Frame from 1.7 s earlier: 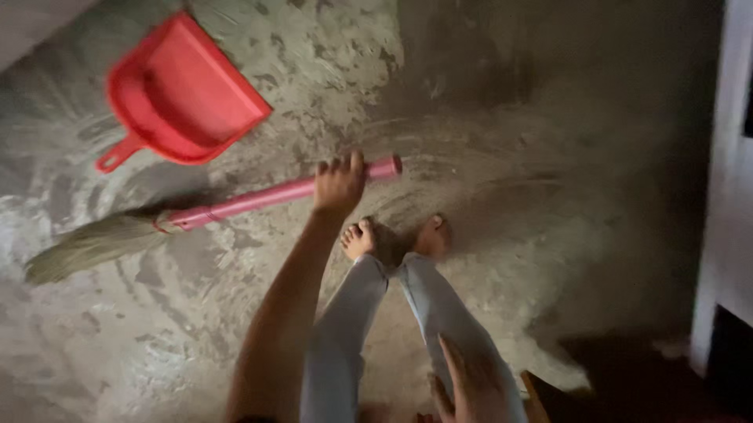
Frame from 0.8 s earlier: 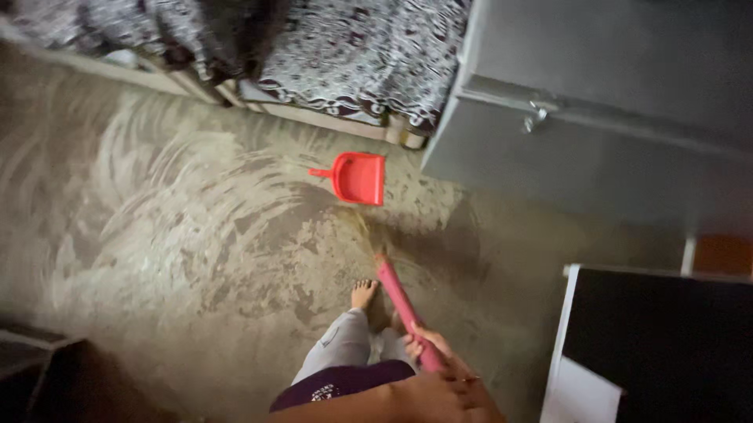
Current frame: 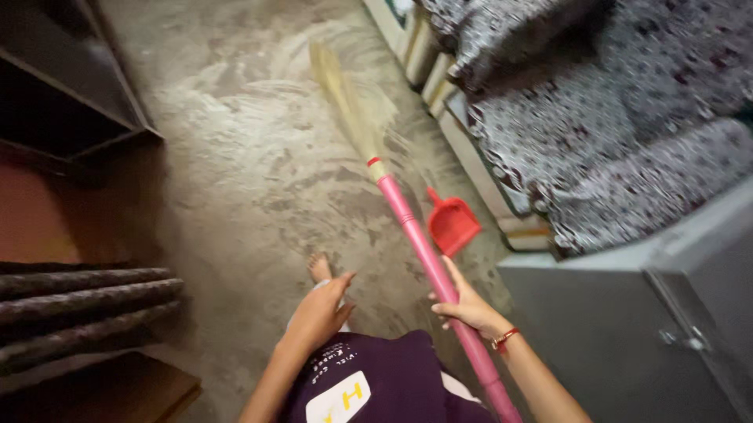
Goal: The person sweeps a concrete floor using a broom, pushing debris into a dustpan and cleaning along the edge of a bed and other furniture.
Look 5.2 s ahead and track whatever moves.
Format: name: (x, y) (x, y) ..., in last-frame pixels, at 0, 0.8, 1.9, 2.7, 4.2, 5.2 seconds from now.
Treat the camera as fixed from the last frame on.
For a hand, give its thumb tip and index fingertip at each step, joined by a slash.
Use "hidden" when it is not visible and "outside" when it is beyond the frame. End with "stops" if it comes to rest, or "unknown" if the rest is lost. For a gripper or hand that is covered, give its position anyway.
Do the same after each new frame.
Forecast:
grass broom with pink handle: (397, 202) (331, 96) outside outside outside outside
left hand: (352, 309)/(352, 275) (216, 86)/(212, 68) outside outside outside outside
right hand: (441, 309)/(450, 255) (371, 148)/(377, 129) outside outside outside outside

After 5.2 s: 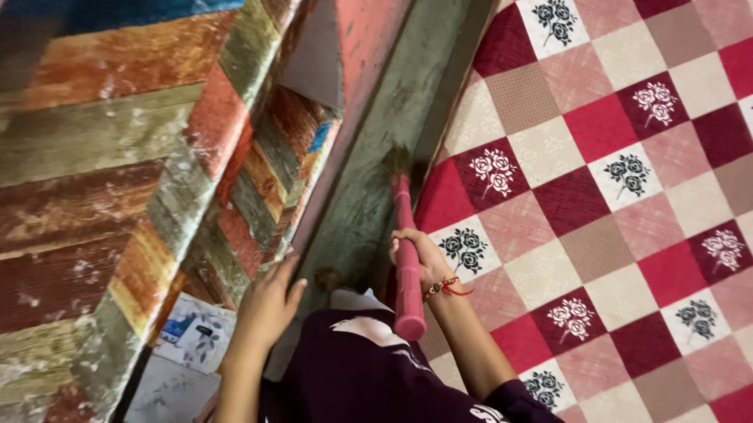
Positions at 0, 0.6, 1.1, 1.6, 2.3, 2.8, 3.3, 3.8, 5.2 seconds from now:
grass broom with pink handle: (402, 202) (407, 186) (418, 142) (458, 39) outside outside outside outside outside
left hand: (301, 280)/(293, 255) (333, 247)/(329, 222) (371, 148)/(371, 130) (416, 100)/(416, 89) outside outside outside outside outside
right hand: (397, 234)/(397, 235) (407, 233)/(405, 233) (405, 205)/(405, 204) (435, 141)/(452, 127) (453, 48)/(473, 42) (452, 34)/(475, 24) (454, 11)/(469, 6) outside outside

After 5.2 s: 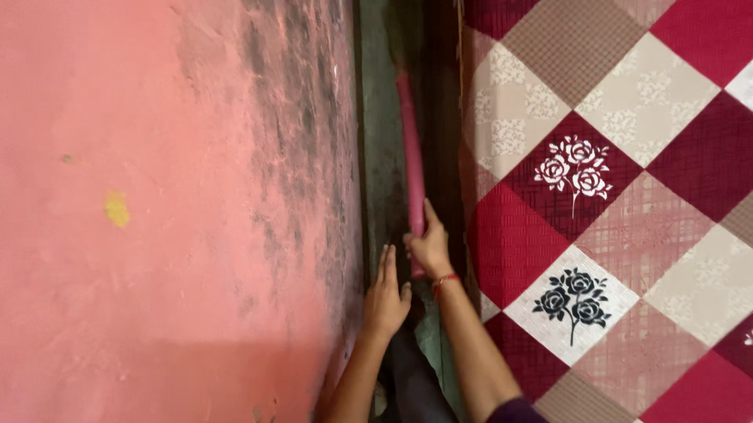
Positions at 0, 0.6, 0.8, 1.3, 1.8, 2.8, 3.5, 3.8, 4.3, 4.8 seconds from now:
grass broom with pink handle: (406, 100) (391, 59) (393, 83) (413, 112) (390, 85) (398, 122) (417, 83) (386, 115) (410, 203) (413, 210)
left hand: (407, 285)/(388, 244) (414, 281)/(399, 241) (414, 287)/(400, 247) (420, 293)/(407, 251) (417, 292)/(403, 253) (416, 302)/(406, 262) (412, 307)/(401, 269) (414, 312)/(403, 275) (408, 310)/(396, 274) (411, 330)/(399, 288)
right hand: (409, 239)/(426, 199) (435, 149)/(428, 115) (438, 168)/(429, 139) (449, 279)/(469, 231) (401, 162)/(407, 140) (462, 184)/(440, 162) (446, 242)/(464, 193) (424, 200)/(422, 167) (468, 359)/(474, 305) (420, 317)/(436, 274)

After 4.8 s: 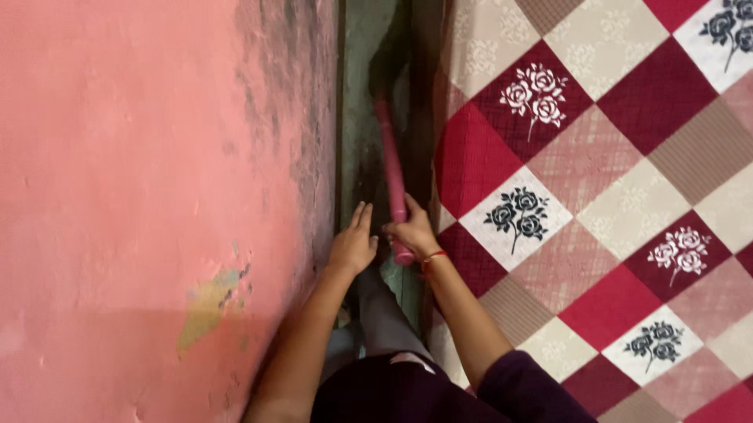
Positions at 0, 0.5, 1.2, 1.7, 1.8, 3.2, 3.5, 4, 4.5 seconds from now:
grass broom with pink handle: (386, 127) (403, 167) (407, 184) (378, 224) (383, 250) (381, 229) (383, 258) (407, 285) (415, 162)
left hand: (375, 239)/(367, 202) (375, 266)/(371, 230) (370, 280)/(364, 245) (364, 312)/(361, 278) (366, 308)/(361, 274) (360, 317)/(356, 289) (360, 318)/(355, 289) (362, 308)/(357, 281) (378, 261)/(367, 235)
right hand: (384, 227)/(402, 193) (418, 312)/(430, 268) (435, 320)/(448, 271) (427, 307)/(414, 274) (442, 347)/(431, 295) (431, 346)/(435, 289) (438, 359)/(433, 313) outside/(520, 422) (466, 365)/(474, 301)

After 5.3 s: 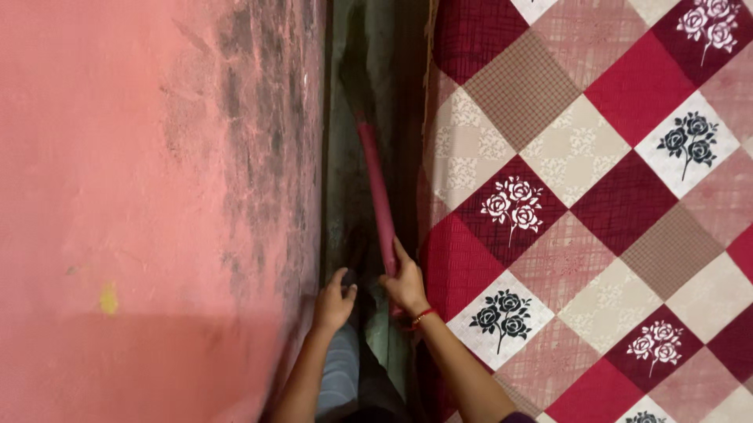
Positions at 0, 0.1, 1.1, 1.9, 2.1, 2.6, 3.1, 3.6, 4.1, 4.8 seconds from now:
grass broom with pink handle: (369, 147) (375, 148) (383, 100) (371, 39) (366, 73) (374, 188) (380, 365) (415, 283) (363, 113) (369, 218)
left hand: (353, 287)/(343, 269) (356, 279)/(347, 260) (364, 302)/(355, 282) (361, 297)/(353, 279) (360, 297)/(351, 278) (363, 317)/(354, 298) (367, 374)/(357, 345) (374, 363)/(365, 336) (366, 307)/(356, 284) (367, 301)/(357, 273)
right hand: (384, 279)/(398, 236) (382, 272)/(398, 234) (451, 183)/(439, 152) (433, 137)/(416, 102) (415, 137)/(408, 119) (433, 253)/(425, 234) outside outside/(490, 388) (401, 199)/(401, 182) (414, 294)/(406, 267)

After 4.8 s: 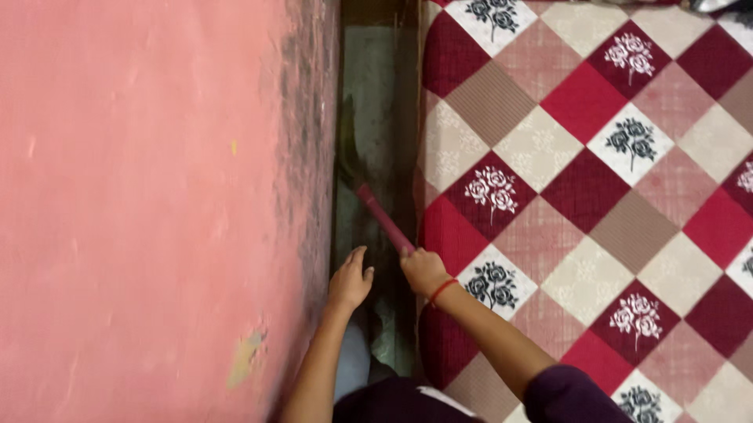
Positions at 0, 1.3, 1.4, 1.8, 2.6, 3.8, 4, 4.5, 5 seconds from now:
grass broom with pink handle: (373, 206) (383, 310) (383, 332) (404, 295) (398, 292) (467, 92) (478, 80) (495, 123) (507, 117)
left hand: (372, 267)/(364, 244) (372, 362)/(369, 342) (372, 364)/(369, 345) (377, 357)/(373, 338) (379, 323)/(376, 304) (426, 139)/(417, 133) (434, 140)/(427, 135) (494, 173)/(495, 166) (493, 156)/(499, 150)
right hand: (413, 270)/(406, 247) (420, 398)/(416, 356) outside/(427, 375) outside/(471, 392) outside/(453, 366) (503, 106)/(483, 107) (512, 98)/(493, 97) (510, 126)/(497, 125) (517, 128)/(507, 130)

